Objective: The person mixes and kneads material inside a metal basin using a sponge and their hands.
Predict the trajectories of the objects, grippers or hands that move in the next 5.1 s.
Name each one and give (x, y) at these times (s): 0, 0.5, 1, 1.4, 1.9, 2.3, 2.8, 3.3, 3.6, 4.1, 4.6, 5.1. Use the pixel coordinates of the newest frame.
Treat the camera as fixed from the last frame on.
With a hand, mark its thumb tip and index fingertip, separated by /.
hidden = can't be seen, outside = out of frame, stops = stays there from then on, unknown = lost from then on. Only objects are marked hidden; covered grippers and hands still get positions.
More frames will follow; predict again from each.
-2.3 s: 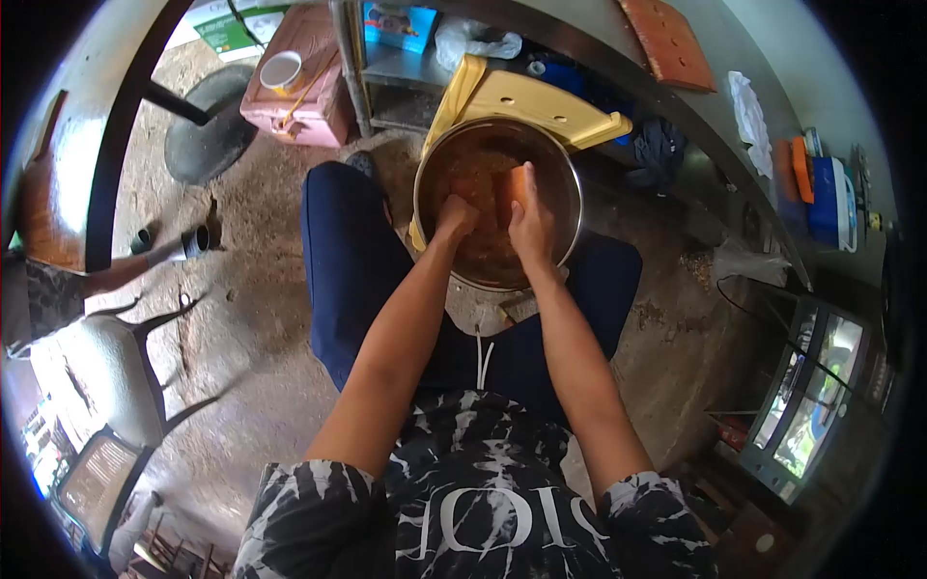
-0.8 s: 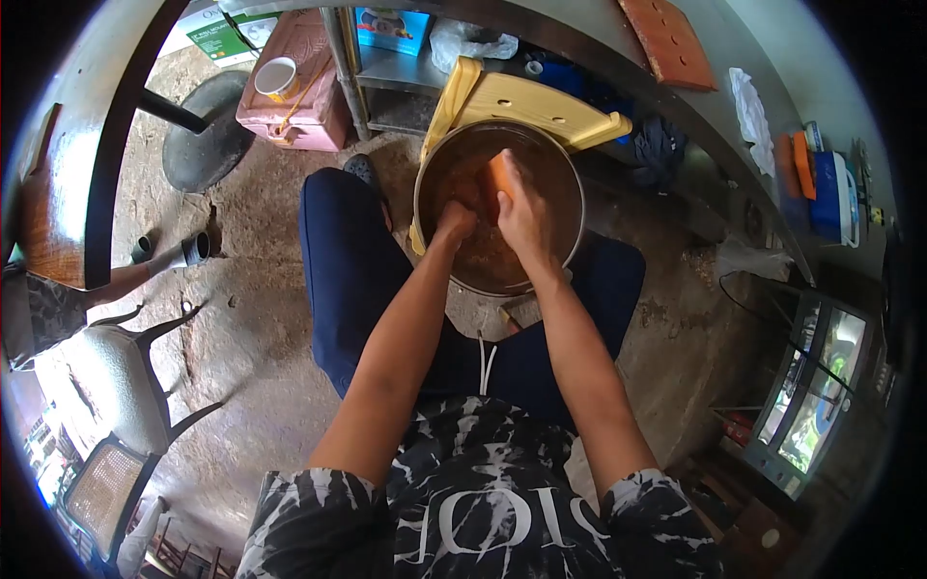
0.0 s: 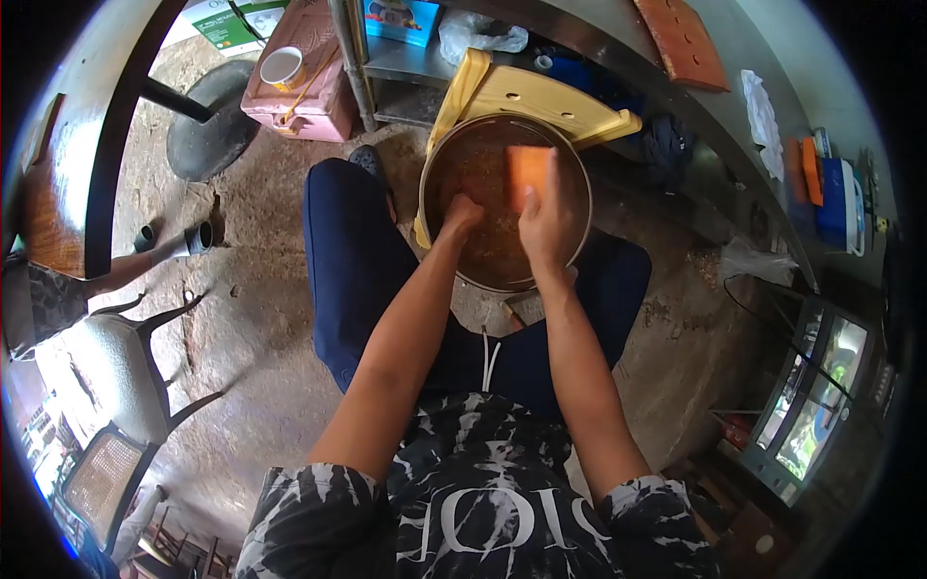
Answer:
orange rectangular block: (529, 175) (547, 189) (555, 177) (533, 186) (519, 189) (524, 177) (536, 194) (517, 196) (498, 204) (559, 191) (545, 184) (575, 210)
wet reddish-brown rectangular block: (472, 188) (476, 190) (476, 188) (486, 194) (481, 192) (477, 188) (487, 200) (479, 201) (472, 208) (491, 201) (489, 203) (496, 210)
left hand: (479, 210)/(472, 206) (484, 205)/(478, 199) (483, 209)/(479, 206) (486, 207)/(482, 207) (483, 211)/(477, 210) (480, 193)/(477, 187) (456, 171)/(464, 179) (453, 168)/(466, 178) (453, 171)/(466, 179) (459, 169)/(470, 177) (460, 172)/(470, 180) (506, 261)/(512, 251)
right hand: (531, 188)/(556, 149) (550, 196)/(570, 159) (548, 189)/(580, 155) (537, 196)/(561, 159) (524, 194)/(540, 158) (524, 190)/(543, 152) (547, 205)/(565, 169) (526, 209)/(545, 171) (509, 219)/(527, 180) (565, 202)/(595, 173) (544, 198)/(573, 164) (578, 225)/(609, 193)

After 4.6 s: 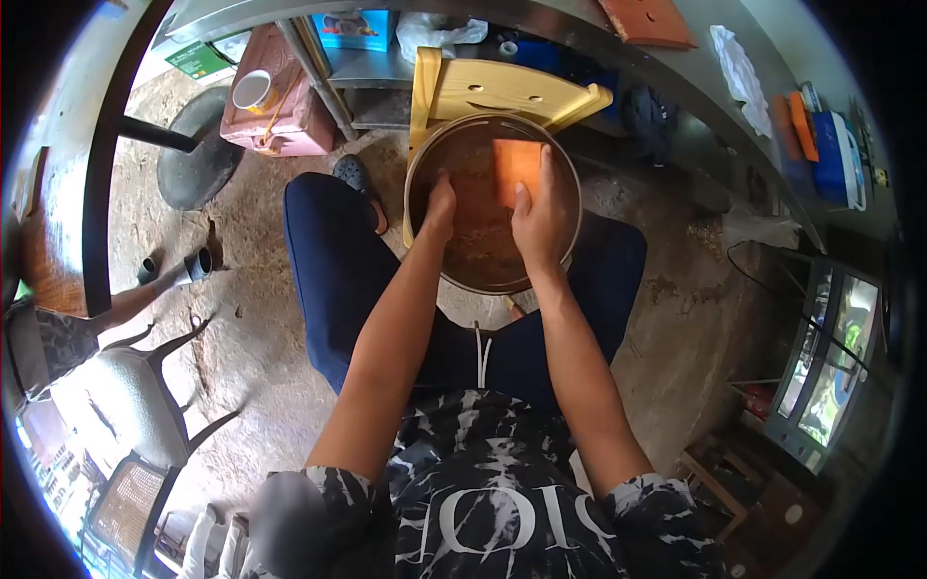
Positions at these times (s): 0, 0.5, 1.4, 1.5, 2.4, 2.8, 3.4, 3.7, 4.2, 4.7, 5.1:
orange rectangular block: (517, 171) (554, 194) (581, 182) (581, 181) (589, 184) (588, 186) (590, 186) (592, 184) (578, 187) (524, 185) (508, 182)
left hand: (438, 170)/(451, 176) (495, 254)/(501, 243) (476, 203)/(480, 192) (478, 220)/(474, 200) (459, 240)/(445, 193) (450, 232)/(442, 197) (481, 201)/(473, 195) (500, 181)/(489, 176) (470, 218)/(462, 202) (462, 234)/(456, 232) (465, 227)/(461, 225)
right hand: (519, 185)/(544, 147) (560, 209)/(588, 172) (583, 192)/(618, 166) (584, 192)/(618, 166) (592, 191)/(625, 168) (591, 192)/(625, 168) (592, 194)/(624, 169) (594, 196)/(623, 169) (577, 197)/(605, 163) (526, 201)/(541, 158) (512, 197)/(526, 152)

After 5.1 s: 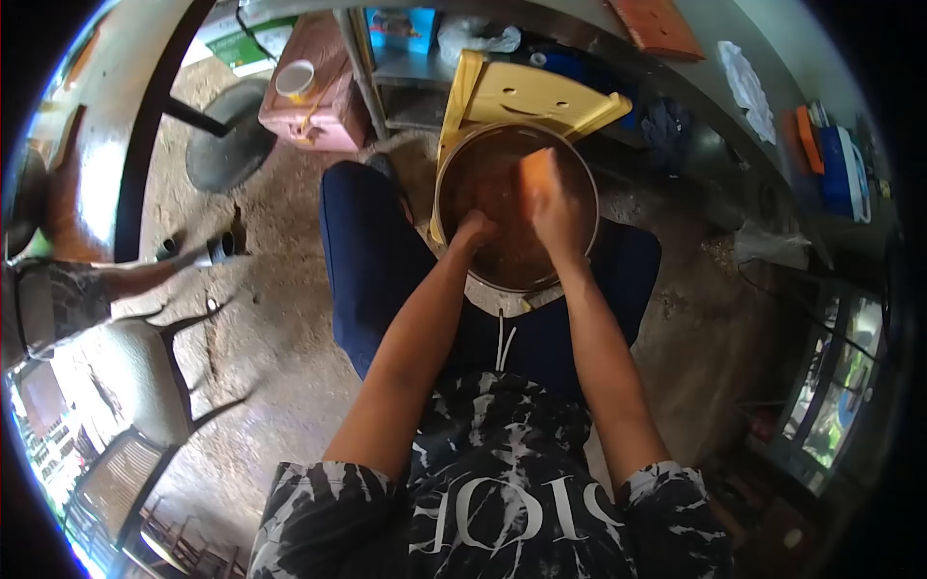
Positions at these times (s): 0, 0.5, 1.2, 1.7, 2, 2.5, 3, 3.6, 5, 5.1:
orange rectangular block: (536, 177) (534, 177) (540, 175) (542, 193) (547, 184) (532, 185) (513, 190) (526, 200) (527, 212) (526, 214)
left hand: (489, 226)/(484, 225) (497, 229)/(490, 229) (497, 227)/(492, 227) (497, 229)/(492, 227) (499, 227)/(495, 226) (502, 224)/(492, 223) (506, 226)/(493, 224) (508, 203)/(522, 165) (430, 169)/(434, 137) (459, 184)/(467, 154)
right hand: (539, 191)/(553, 150) (533, 196)/(553, 151) (541, 190)/(557, 147) (538, 217)/(552, 175) (551, 195)/(574, 158) (531, 196)/(542, 154) (516, 204)/(519, 166) (528, 221)/(536, 189) (304, 222)/(305, 182) (398, 204)/(395, 179)

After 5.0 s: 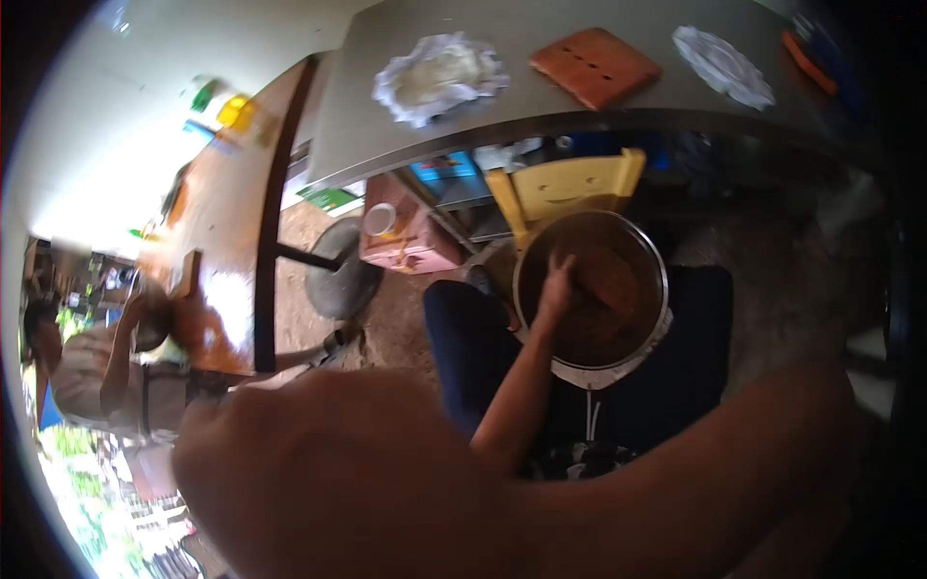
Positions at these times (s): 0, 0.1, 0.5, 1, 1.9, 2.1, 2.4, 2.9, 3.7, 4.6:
orange rectangular block: (597, 289) (597, 291) (598, 288) (599, 290) (581, 278) (590, 264) (582, 272) (594, 269) (591, 257) (569, 266)
wet reddish-brown rectangular block: hidden hidden hidden hidden (573, 283) (551, 286) (568, 288) (580, 284) (562, 289) (565, 291)
left hand: (504, 275)/(500, 248) (533, 282)/(532, 254) (499, 268)/(493, 240) (595, 271)/(597, 242) (573, 275)/(569, 252) (557, 287)/(551, 269) (564, 308)/(553, 280) (573, 286)/(572, 273) (570, 310)/(566, 305) (539, 273)/(554, 281)
right hand: (356, 346)/(358, 326) (422, 326)/(422, 310) (211, 495)/(233, 491) (329, 453)/(357, 444) (596, 294)/(582, 260) (600, 273)/(603, 234) (595, 283)/(587, 247) (600, 285)/(601, 241) (593, 279)/(602, 238) (581, 280)/(580, 241)

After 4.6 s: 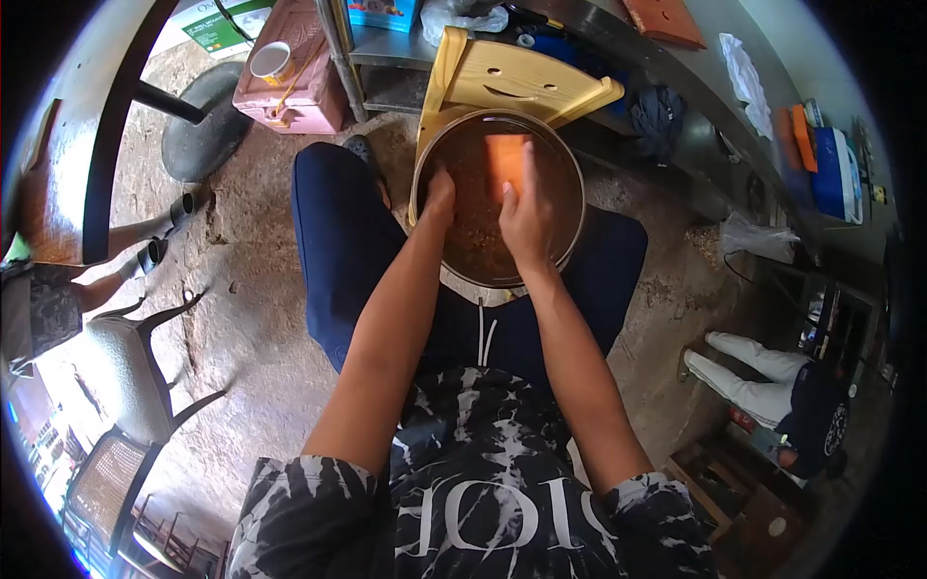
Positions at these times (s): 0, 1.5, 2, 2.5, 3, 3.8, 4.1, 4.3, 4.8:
orange rectangular block: (505, 164) (506, 183) (514, 176) (534, 208) (557, 187) stops
wet reddish-brown rectangular block: (466, 188) (477, 190) (478, 191) (482, 199) (489, 199) (489, 199) (489, 199) (489, 199) hidden
left hand: (442, 161)/(452, 173) (447, 157)/(463, 165) (457, 158)/(463, 171) (481, 224)/(479, 225) (515, 246)/(526, 235) (505, 210)/(509, 199) (494, 247)/(503, 246) (487, 236)/(496, 234) (499, 246)/(515, 246)
right hand: (510, 183)/(533, 142) (513, 196)/(526, 157) (513, 194)/(531, 152) (555, 219)/(560, 205) (570, 204)/(584, 192) stops

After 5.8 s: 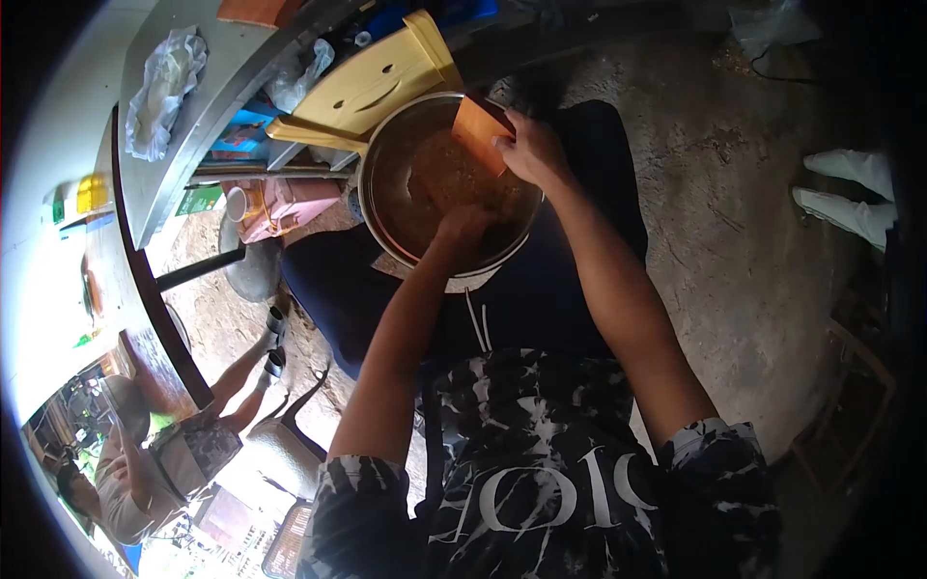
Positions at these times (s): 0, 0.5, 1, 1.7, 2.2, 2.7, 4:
orange rectangular block: (482, 135) (482, 135) (477, 137) (423, 175) (417, 164) (431, 177) (421, 175)
left hand: (490, 230)/(499, 221) (448, 219)/(438, 214) (460, 210)/(451, 199) (445, 189)/(447, 183) (436, 185)/(440, 182) (450, 201)/(443, 197) (396, 173)/(424, 165)
right hand: (496, 136)/(504, 115) (494, 136)/(503, 117) (489, 144)/(496, 116) (440, 184)/(413, 148) (431, 174)/(410, 129) (444, 189)/(423, 151) (436, 185)/(413, 150)

